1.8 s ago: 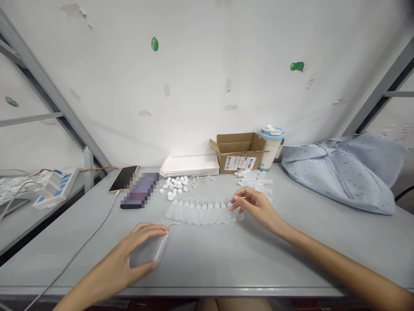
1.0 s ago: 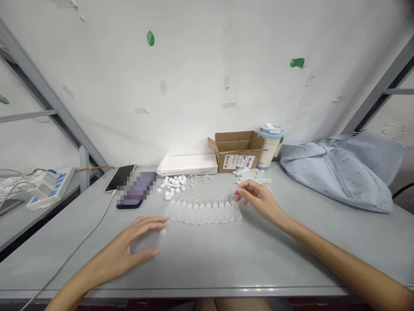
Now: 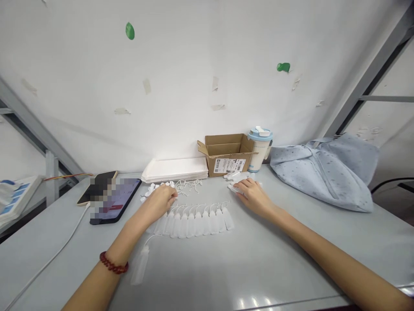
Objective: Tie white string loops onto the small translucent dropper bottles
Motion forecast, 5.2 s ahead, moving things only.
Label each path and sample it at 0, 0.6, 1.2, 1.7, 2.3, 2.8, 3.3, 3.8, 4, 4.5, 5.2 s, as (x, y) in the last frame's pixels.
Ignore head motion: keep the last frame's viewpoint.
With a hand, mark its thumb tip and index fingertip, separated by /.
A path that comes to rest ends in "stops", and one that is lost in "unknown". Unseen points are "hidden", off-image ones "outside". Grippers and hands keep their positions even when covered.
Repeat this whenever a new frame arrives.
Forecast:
translucent dropper bottle: (234, 187) (221, 205) (217, 215) (218, 216) (220, 211) (219, 207) (217, 217) (169, 263) (154, 270) (147, 267) (149, 267)
white string loop: hidden (190, 206) (205, 210) (207, 198) (218, 192) (217, 192) hidden hidden hidden hidden (163, 237)
left hand: (173, 197)/(177, 200) (201, 206)/(202, 210) (207, 211)/(209, 214) (209, 213)/(212, 211) (212, 220)/(222, 205) (212, 217)/(219, 203) (217, 224)/(221, 212) (170, 273)/(175, 242) (154, 280)/(162, 247) (142, 278)/(151, 242) (145, 252)/(152, 229)
right hand: (237, 192)/(232, 189) (225, 208)/(219, 198) (221, 223)/(214, 210) (221, 223)/(213, 207) (223, 213)/(218, 202) (221, 212)/(219, 205) (216, 216)/(217, 211) (180, 272)/(175, 255) (162, 284)/(162, 270) (154, 289)/(161, 266) (158, 266)/(164, 244)

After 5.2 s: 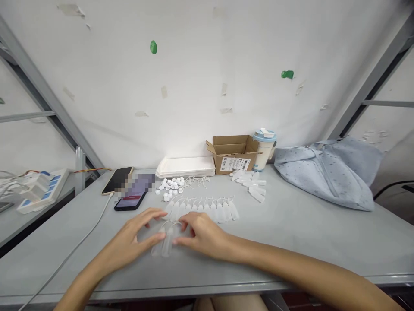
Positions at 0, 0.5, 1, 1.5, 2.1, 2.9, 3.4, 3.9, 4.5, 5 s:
translucent dropper bottle: hidden hidden (236, 178) (236, 179) (217, 193) (221, 199) (224, 192) (222, 196) (198, 228) (175, 248)
white string loop: hidden hidden hidden (189, 178) (205, 190) (215, 183) (218, 177) (220, 180) hidden hidden
left hand: (164, 231)/(169, 215) (183, 181)/(189, 184) (183, 188)/(190, 188) (191, 181)/(194, 182) (207, 189)/(208, 192) (212, 194)/(216, 196) (217, 202)/(225, 186) (216, 201)/(222, 189) (196, 237)/(203, 215) (166, 257)/(180, 234)
right hand: (175, 243)/(179, 228) (241, 176)/(238, 175) (240, 182)/(233, 178) (241, 182)/(231, 180) (224, 199)/(218, 190) (222, 205)/(215, 190) (225, 196)/(222, 185) (222, 200)/(220, 190) (208, 234)/(202, 221) (204, 270)/(191, 249)

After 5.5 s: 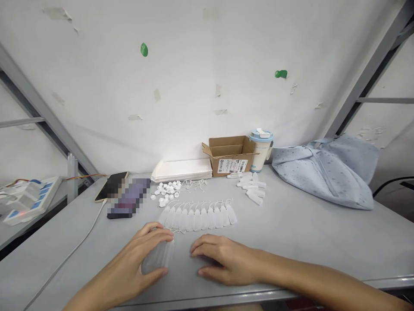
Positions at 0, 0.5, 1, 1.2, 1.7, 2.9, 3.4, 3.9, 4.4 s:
translucent dropper bottle: (255, 198) (255, 198) (253, 194) (253, 193) (249, 197) (218, 206) (219, 206) (222, 205) (220, 209)
white string loop: hidden hidden hidden hidden (186, 183) (212, 191) (214, 188) (217, 185) (214, 187)
left hand: (161, 265)/(173, 239) (182, 221)/(187, 214) (182, 189)/(191, 189) (180, 190)/(190, 188) (179, 190)/(191, 183) (205, 212)/(221, 199) (208, 219)/(222, 204) (210, 220)/(225, 209) (216, 220)/(222, 198)
right hand: (202, 278)/(189, 259) (209, 248)/(201, 246) (248, 190)/(249, 193) (255, 194)/(256, 195) (252, 199)/(253, 201) (223, 210)/(218, 200) (224, 209)/(218, 197) (224, 204)/(220, 197) (226, 207)/(217, 201)

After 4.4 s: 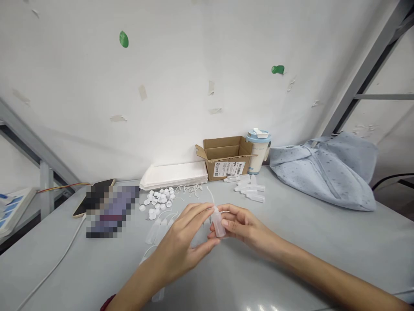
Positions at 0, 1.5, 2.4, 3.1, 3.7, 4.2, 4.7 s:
translucent dropper bottle: (217, 223) (183, 302) (169, 289) stops
translucent dropper bottle: hidden hidden hidden (240, 189) (251, 191) (253, 197) (222, 221)
white string loop: (210, 194) hidden hidden (180, 250) stops
white string loop: hidden hidden hidden hidden (180, 200) (178, 199) (202, 213)
left hand: (213, 237)/(219, 210) outside/(189, 274) (160, 300)/(178, 261) (174, 198)/(176, 200) (175, 199)/(176, 200) (186, 198)/(184, 202) (205, 211)/(205, 217)
right hand: (224, 222)/(214, 213) outside/(190, 288) outside/(178, 307) (244, 189)/(237, 188) (253, 191)/(247, 188) (259, 200)/(254, 199) (224, 226)/(216, 217)

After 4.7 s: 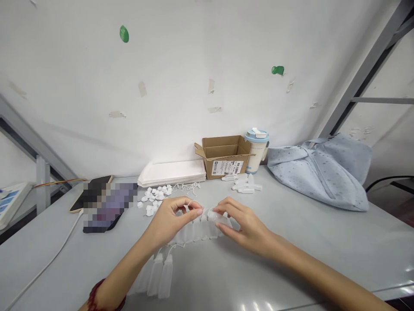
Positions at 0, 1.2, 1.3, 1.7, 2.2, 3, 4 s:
translucent dropper bottle: (218, 218) (218, 223) (217, 223) (217, 226) (214, 221) (214, 225) (177, 274)
white string loop: (199, 210) (196, 215) (196, 216) (208, 212) (212, 199) (214, 201) (188, 245)
left hand: (202, 208)/(201, 213) (210, 217)/(207, 225) (210, 219)/(207, 227) (212, 221)/(203, 238) (209, 223)/(214, 217) (215, 236)/(219, 217) (169, 291)/(182, 258)
right hand: (220, 223)/(212, 214) (219, 230)/(211, 218) (218, 231)/(211, 218) (217, 233)/(208, 222) (215, 219)/(211, 217) (215, 221)/(211, 216) outside/(181, 277)

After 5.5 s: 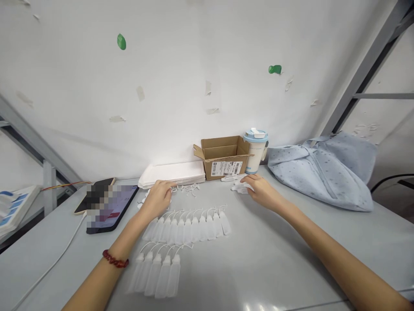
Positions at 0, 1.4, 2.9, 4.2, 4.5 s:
translucent dropper bottle: (243, 189) (215, 219) (215, 222) (216, 223) (214, 227)
white string loop: hidden (198, 212) (205, 203) (215, 205) hidden
left hand: (169, 189)/(177, 186) (204, 215)/(204, 206) (209, 219)/(209, 209) (212, 228)/(218, 218) (214, 241)/(219, 223)
right hand: (251, 188)/(241, 184) (215, 225)/(210, 215) (214, 229)/(210, 217) (213, 221)/(214, 216) (211, 227)/(213, 223)

